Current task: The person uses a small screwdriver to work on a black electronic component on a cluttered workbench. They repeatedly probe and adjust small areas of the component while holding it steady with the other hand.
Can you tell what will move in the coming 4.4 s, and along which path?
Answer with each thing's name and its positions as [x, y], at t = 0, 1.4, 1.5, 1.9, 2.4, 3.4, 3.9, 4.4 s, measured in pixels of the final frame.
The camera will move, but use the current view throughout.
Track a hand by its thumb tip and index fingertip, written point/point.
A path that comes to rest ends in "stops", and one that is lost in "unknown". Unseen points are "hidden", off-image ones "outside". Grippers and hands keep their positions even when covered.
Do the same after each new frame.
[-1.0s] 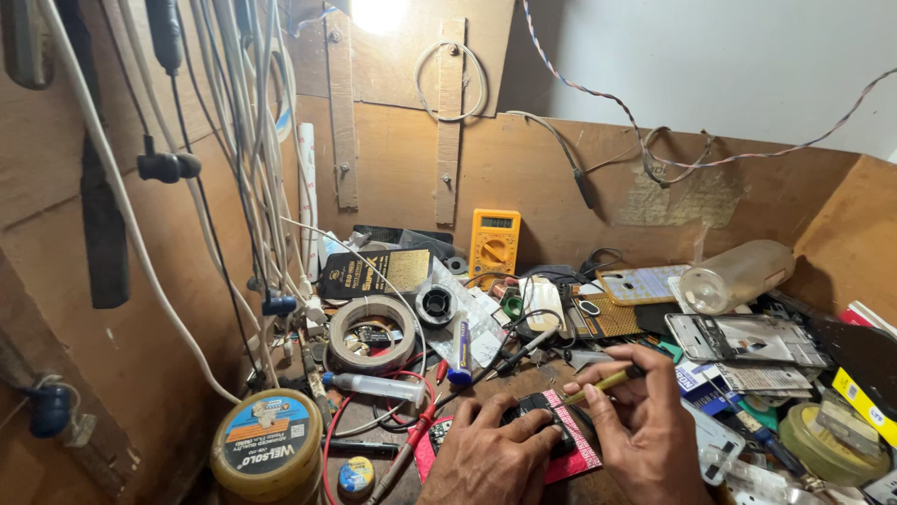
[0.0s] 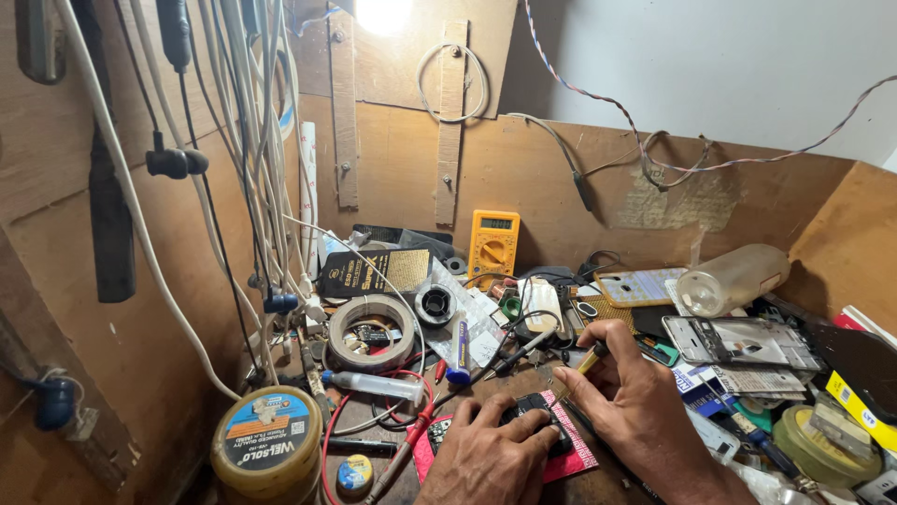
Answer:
small yellow-green screwdriver with black cap: [584, 365] [598, 369] [601, 369] [620, 386] [623, 380] [598, 383] stops
right hand: [566, 376]/[583, 340] [575, 359]/[591, 329] [583, 360]/[597, 329] [603, 366]/[628, 340] [608, 362]/[631, 341] [593, 375]/[616, 352] stops

